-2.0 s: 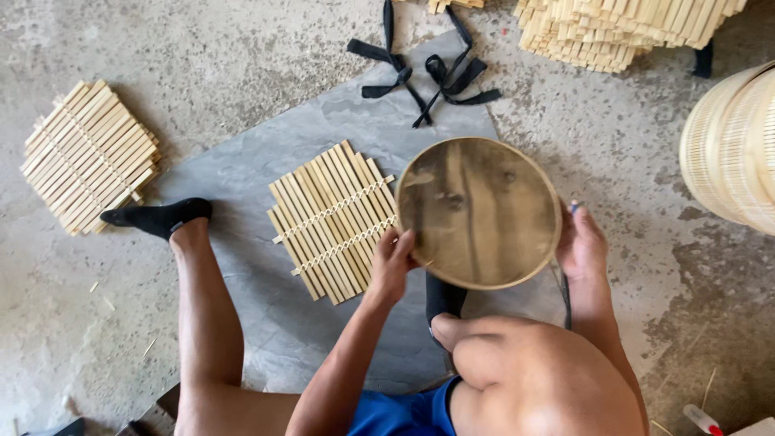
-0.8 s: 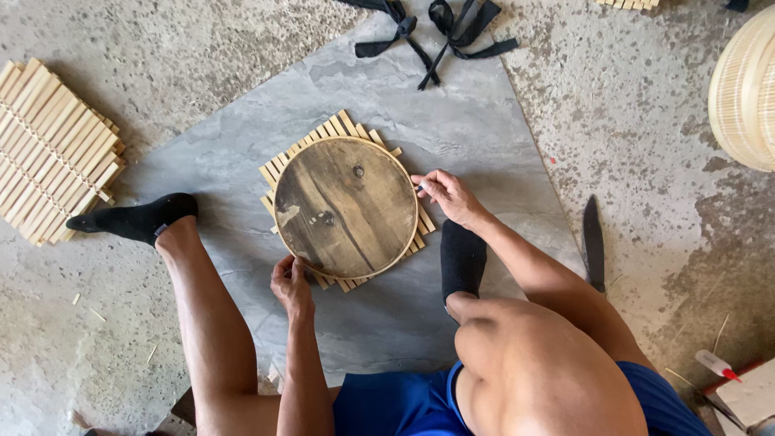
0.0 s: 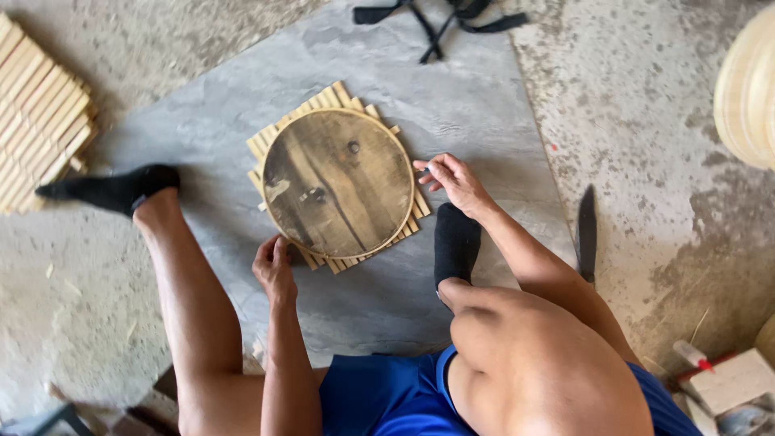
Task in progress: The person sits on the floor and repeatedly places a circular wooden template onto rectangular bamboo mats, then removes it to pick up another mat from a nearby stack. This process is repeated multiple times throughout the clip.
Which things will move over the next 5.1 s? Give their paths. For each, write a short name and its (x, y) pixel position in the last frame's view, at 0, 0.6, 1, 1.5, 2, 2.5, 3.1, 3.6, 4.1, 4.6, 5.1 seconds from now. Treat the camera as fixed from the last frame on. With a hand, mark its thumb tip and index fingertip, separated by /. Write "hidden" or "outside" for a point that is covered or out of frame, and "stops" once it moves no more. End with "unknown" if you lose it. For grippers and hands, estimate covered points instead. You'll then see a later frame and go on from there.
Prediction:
round wooden template: (338, 183) (345, 180) (348, 183) (343, 180) (342, 182) (343, 185) (348, 183) (349, 182) (345, 181) (338, 178) (315, 183)
small blue marking pen: (425, 172) (438, 165) (444, 165) (437, 167) (435, 171) (440, 161) (435, 169) (436, 167) (441, 153) (435, 152) (420, 127)
left hand: (282, 241)/(281, 238) (286, 238)/(289, 235) (288, 239)/(291, 238) (287, 234)/(290, 234) (283, 235)/(288, 236) (292, 240)/(294, 238) (293, 237)/(294, 237) (295, 236)/(296, 236) (291, 238)/(293, 237) (283, 238)/(285, 236) (323, 208)/(302, 181)
right hand: (432, 165)/(426, 170) (441, 160)/(438, 161) (447, 159)/(444, 160) (440, 162)/(439, 163) (436, 167)/(435, 169) (450, 157)/(444, 162) (443, 163)/(436, 169) (442, 163)/(435, 168) (450, 148)/(444, 156) (441, 146)/(437, 149) (425, 125)/(425, 124)

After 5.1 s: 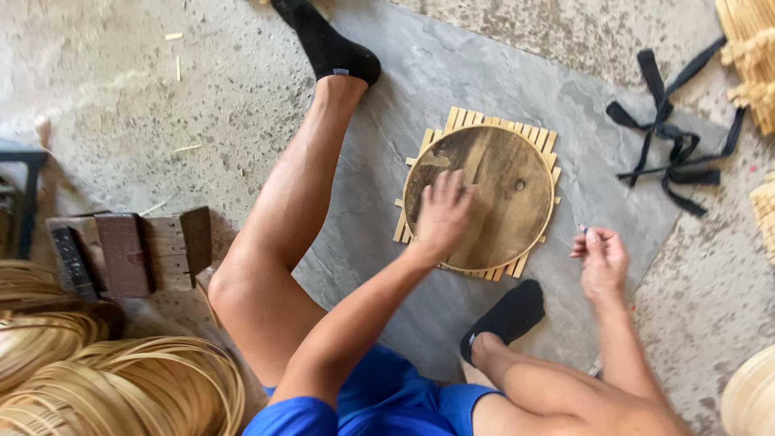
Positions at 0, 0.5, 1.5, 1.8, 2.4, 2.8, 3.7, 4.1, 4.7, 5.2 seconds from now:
small blue marking pen: (582, 230) (427, 144) (473, 131) (485, 128) (563, 190) (560, 212) hidden hidden hidden hidden
left hand: (464, 219)/(469, 187) (473, 203)/(480, 167) (472, 207)/(483, 170) (477, 215)/(485, 175) (468, 230)/(487, 177) (470, 243)/(485, 179) (475, 207)/(484, 171) (473, 205)/(483, 167) (473, 203)/(483, 162) (470, 201)/(481, 161)
right hand: (590, 233)/(587, 231) (433, 143)/(433, 136) (438, 134)/(435, 133) (487, 128)/(485, 124) (561, 193)/(567, 191) (565, 215)/(568, 214) (450, 272)/(449, 266) (391, 226)/(391, 217) (390, 242)/(391, 235) (400, 249)/(401, 240)

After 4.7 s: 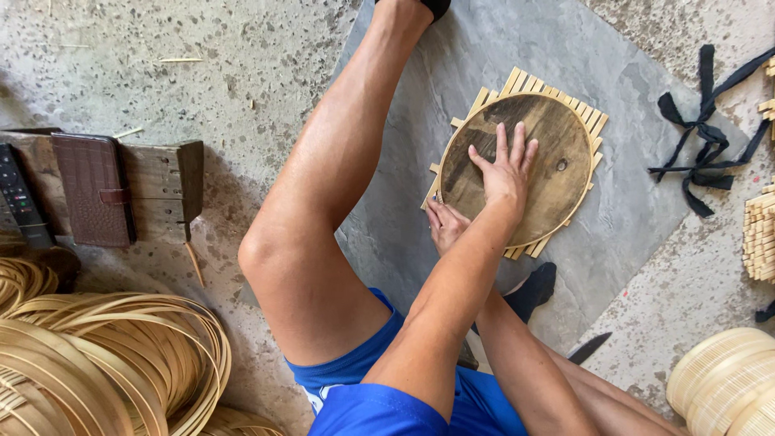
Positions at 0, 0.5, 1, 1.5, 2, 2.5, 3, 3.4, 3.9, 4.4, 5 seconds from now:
round wooden template: (516, 170) (515, 169) (520, 171) (518, 179) (520, 180) (520, 179) (532, 194) (596, 152) (721, 61) stops
bamboo slat mat: (515, 166) (515, 166) (515, 166) (515, 166) (515, 166) (515, 166) (515, 166) (515, 166) (515, 166) (537, 177) outside
small blue marking pen: hidden hidden hidden (519, 267) (542, 258) (652, 219) (593, 248) (624, 203) (598, 211) (589, 225) (561, 249)
left hand: (512, 180)/(535, 137) (509, 177)/(534, 136) (512, 181)/(536, 140) (503, 178)/(544, 144) (494, 217)/(531, 149) (492, 215)/(529, 145) (468, 171)/(453, 148) (519, 119)/(509, 110) (512, 91)/(498, 85) (491, 131)/(487, 135) outside
right hand: (428, 208)/(430, 200) (428, 216)/(431, 205) (456, 257)/(456, 248) (525, 280)/(517, 269) (553, 268)/(540, 261) (661, 236)/(651, 227) (608, 248)/(596, 243) (636, 208)/(618, 201) (612, 212)/(595, 211) (604, 226)/(588, 222) (578, 247)/(558, 245)

